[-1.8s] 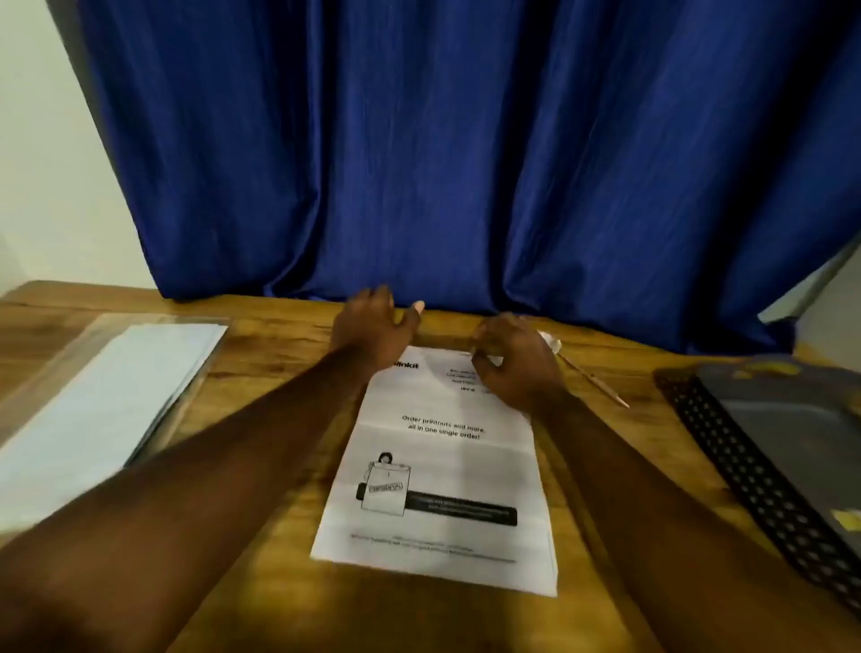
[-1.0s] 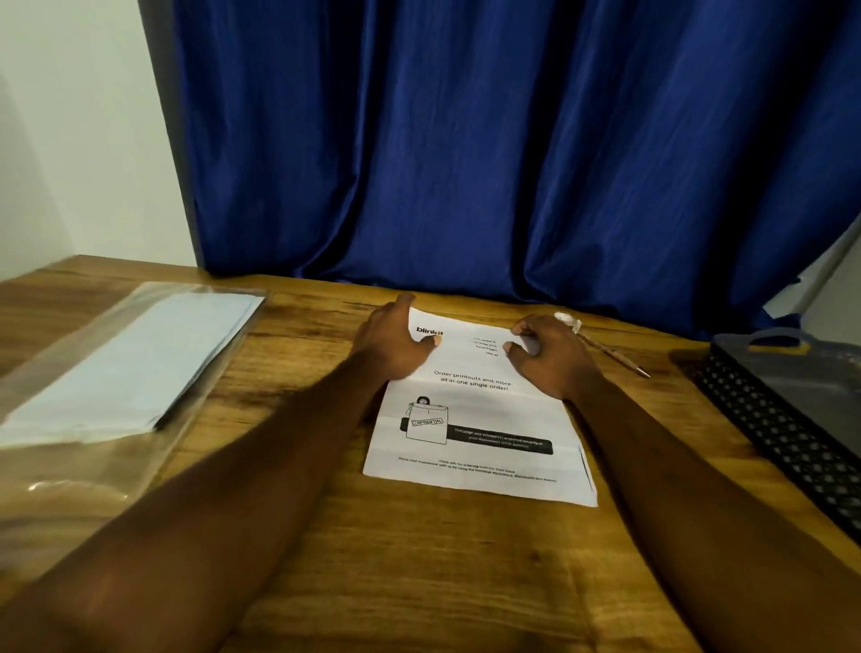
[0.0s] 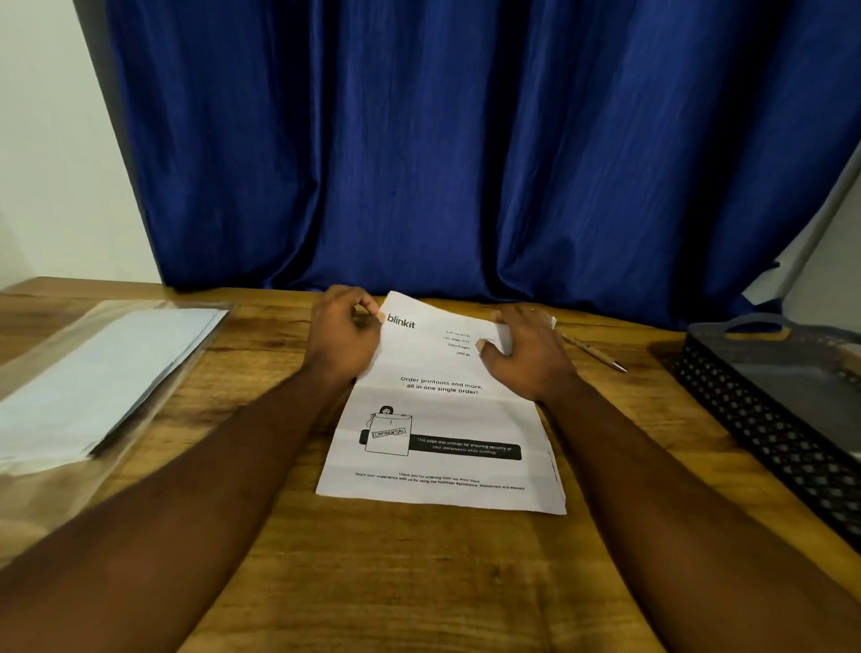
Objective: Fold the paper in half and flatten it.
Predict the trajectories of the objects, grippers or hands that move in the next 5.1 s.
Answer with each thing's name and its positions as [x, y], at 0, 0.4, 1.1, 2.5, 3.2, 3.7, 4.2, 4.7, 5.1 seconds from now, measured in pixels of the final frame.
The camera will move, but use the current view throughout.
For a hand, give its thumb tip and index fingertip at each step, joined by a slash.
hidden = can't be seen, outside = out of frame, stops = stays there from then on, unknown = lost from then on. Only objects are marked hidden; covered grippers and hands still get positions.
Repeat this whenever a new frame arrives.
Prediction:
white printed Blinkit sheet: [441, 401] [440, 405] [439, 404] [440, 397] [436, 376] [435, 378] [432, 385] [440, 379] [434, 373]
left hand: [369, 320]/[376, 320] [391, 346]/[394, 309] [422, 341]/[400, 344] [433, 362]/[408, 324] [405, 338]/[409, 332] [422, 365]/[409, 360] [423, 361]/[412, 354] [428, 362]/[427, 334] [413, 328]/[436, 314]
right hand: [479, 342]/[495, 314] [460, 348]/[488, 299] [469, 348]/[472, 352] [463, 345]/[484, 317] [495, 334]/[485, 325] [472, 331]/[475, 350] [442, 364]/[458, 335] [464, 357]/[490, 327] [459, 367]/[474, 314]

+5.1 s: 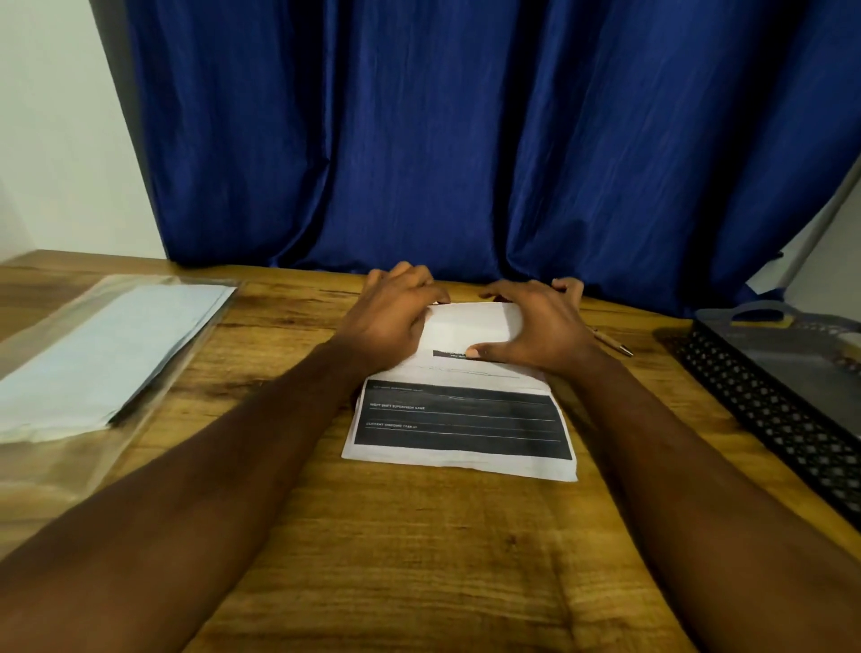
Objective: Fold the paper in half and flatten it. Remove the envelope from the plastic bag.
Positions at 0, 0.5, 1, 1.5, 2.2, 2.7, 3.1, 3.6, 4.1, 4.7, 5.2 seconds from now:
white printed Blinkit sheet: [455, 347] [462, 356] [439, 364] [457, 357] [446, 357] [458, 366] stops
clear plastic bag of envelopes: [102, 369] [102, 369] [102, 369] [102, 369] [102, 369] [102, 369] [197, 361] [250, 339] [248, 337] [243, 338] [239, 343]
left hand: [424, 308]/[447, 295] [440, 346]/[431, 337] [438, 340]/[433, 314] [436, 339]/[429, 310] [426, 333]/[403, 337] [274, 321]/[244, 312] [195, 351]/[164, 330] [246, 398]/[260, 354] [246, 321]/[241, 334] [240, 309]/[247, 310] [223, 393]/[250, 328]
right hand: [468, 347]/[483, 296] [502, 340]/[484, 333] [446, 343]/[447, 317] [477, 332]/[493, 311] [476, 330]/[478, 328] [370, 328]/[372, 321] [290, 377]/[291, 370] [300, 357]/[300, 351] [238, 379]/[232, 362] [266, 377]/[259, 355] [275, 369]/[266, 366]

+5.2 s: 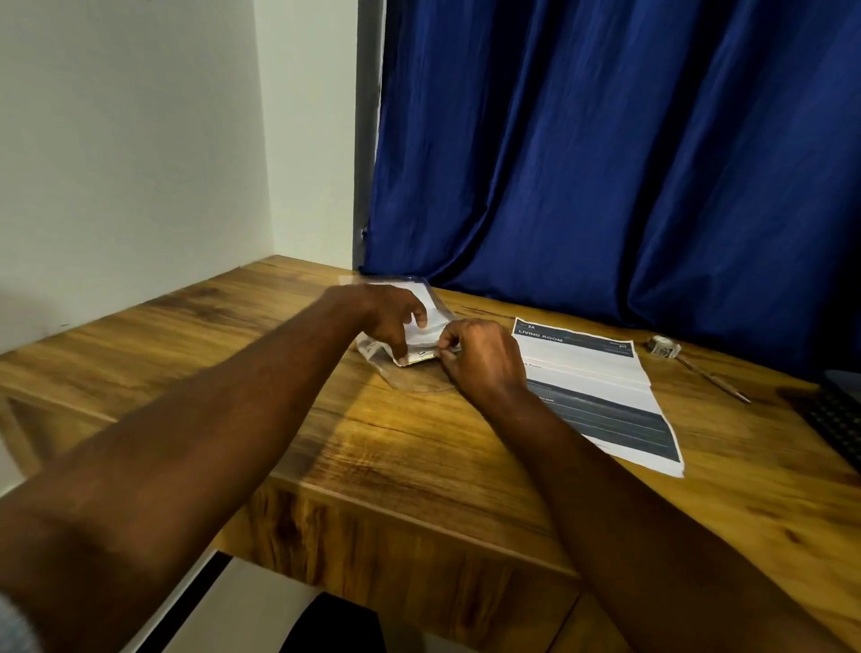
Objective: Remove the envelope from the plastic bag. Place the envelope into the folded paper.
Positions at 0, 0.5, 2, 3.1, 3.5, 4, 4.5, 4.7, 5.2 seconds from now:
white printed Blinkit sheet: [581, 368] [581, 368] [581, 368] [581, 368] [581, 368] [581, 368] [605, 349] [603, 339] [642, 313]
clear plastic bag of envelopes: [408, 334] [409, 330] [397, 339] [465, 297] stops
white envelope: hidden [428, 336] [549, 324] [515, 332] [511, 332] [494, 333] stops
left hand: [407, 362]/[424, 322] [409, 358]/[419, 320] [460, 312]/[424, 320] [572, 372]/[596, 291] [584, 368]/[586, 282] [561, 364]/[556, 291] [560, 364]/[552, 289] stops
right hand: [444, 351]/[440, 348] [451, 332]/[446, 323] [643, 316]/[637, 320] [585, 340]/[580, 327] [583, 347]/[582, 330] [594, 347]/[607, 327] [577, 366]/[602, 336] [606, 342]/[618, 338] [665, 323]/[664, 317]

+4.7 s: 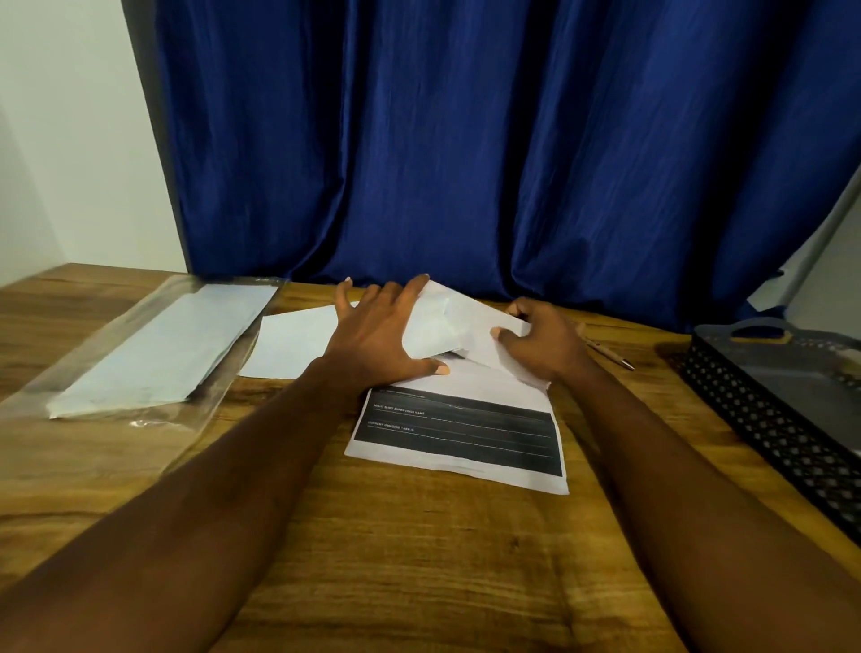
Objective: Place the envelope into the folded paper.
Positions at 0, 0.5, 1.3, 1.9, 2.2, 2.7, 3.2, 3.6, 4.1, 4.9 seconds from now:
white printed Blinkit sheet: [482, 333] [518, 299] [517, 332] [514, 340] [513, 349] [510, 361] [497, 352] [491, 349] hidden hidden
left hand: [446, 362]/[422, 275] [447, 362]/[419, 276] [448, 363]/[419, 270] [449, 364]/[422, 275] [453, 371]/[432, 282] [455, 371]/[436, 285] [415, 308]/[419, 285] [412, 298]/[414, 294] [424, 297]/[426, 291] [446, 317]/[435, 284]
right hand: [492, 328]/[504, 320] [548, 300]/[546, 293] [538, 315]/[532, 308] [528, 323]/[521, 316] [519, 330]/[515, 324] [525, 335]/[520, 331] [491, 326]/[495, 305] [511, 328]/[512, 323] [465, 329]/[486, 302] [468, 334]/[481, 318]

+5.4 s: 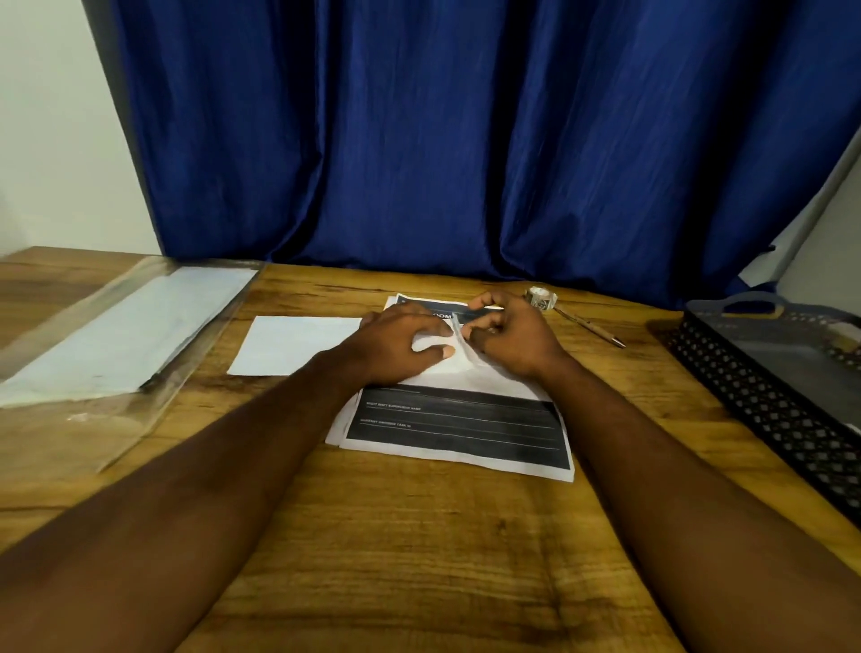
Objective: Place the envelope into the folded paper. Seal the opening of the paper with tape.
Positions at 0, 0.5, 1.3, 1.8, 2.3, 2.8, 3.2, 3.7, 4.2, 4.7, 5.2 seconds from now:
white envelope: [352, 346] [349, 346] [359, 342] [379, 299] [417, 332] [422, 355] stops
small roll of printed sticker tape: [541, 299] [541, 299] [541, 299] [541, 299] [541, 299] [541, 299] [537, 298] [535, 291] [439, 292] [430, 292] [428, 293]
left hand: [449, 345]/[451, 328] [442, 344]/[447, 319] [406, 331]/[379, 311] [397, 259]/[398, 258] [466, 344]/[439, 338] [475, 347]/[469, 320] [484, 354]/[467, 337] [476, 347]/[466, 325] [444, 309]/[418, 253] [431, 302]/[428, 269] [424, 299]/[429, 282]
right hand: [466, 334]/[469, 312] [448, 334]/[456, 333] [452, 352]/[459, 357] [483, 301]/[483, 294] [532, 321]/[513, 336] [526, 318]/[526, 334] [529, 308]/[539, 283] [540, 305]/[544, 292] [456, 305]/[450, 294] [448, 309]/[450, 277] [467, 305]/[463, 280]

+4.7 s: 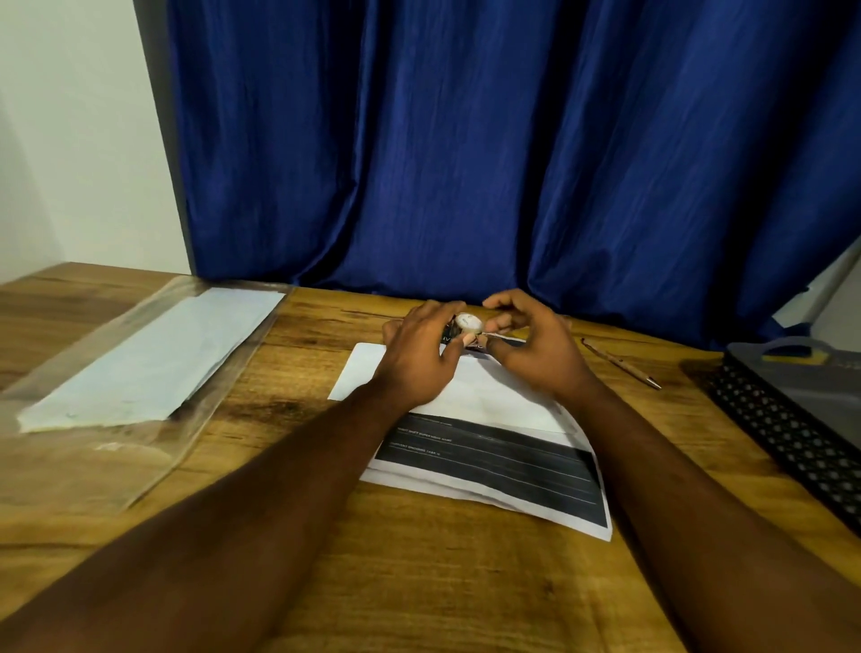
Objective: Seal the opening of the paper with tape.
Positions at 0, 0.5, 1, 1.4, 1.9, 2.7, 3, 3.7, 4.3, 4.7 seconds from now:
white envelope: [447, 385] [447, 385] [447, 385] [445, 388] [447, 388] [443, 388] [445, 389] [442, 364] [432, 362] [434, 361]
small roll of printed sticker tape: [467, 326] [465, 327] [508, 312] [553, 332] hidden hidden hidden hidden hidden hidden
small printed sticker piece: hidden hidden [485, 352] [487, 353] [483, 353] [481, 350] [507, 335] [503, 317] [496, 310] [495, 311]
left hand: [463, 334]/[461, 300] [457, 331]/[463, 314] [477, 348]/[465, 309] [498, 376]/[479, 334] [498, 380]/[480, 343] [497, 381]/[477, 346] [498, 381]/[479, 341] [421, 312]/[418, 307] [427, 310]/[425, 302] [427, 312]/[425, 301]
right hand: [481, 342]/[484, 310] [499, 338]/[496, 313] [518, 320]/[517, 316] [558, 334]/[559, 325] [487, 350]/[493, 360] [498, 346]/[493, 353] [523, 328]/[514, 338] [512, 310]/[515, 322] [494, 309]/[500, 313] [490, 311]/[497, 316]

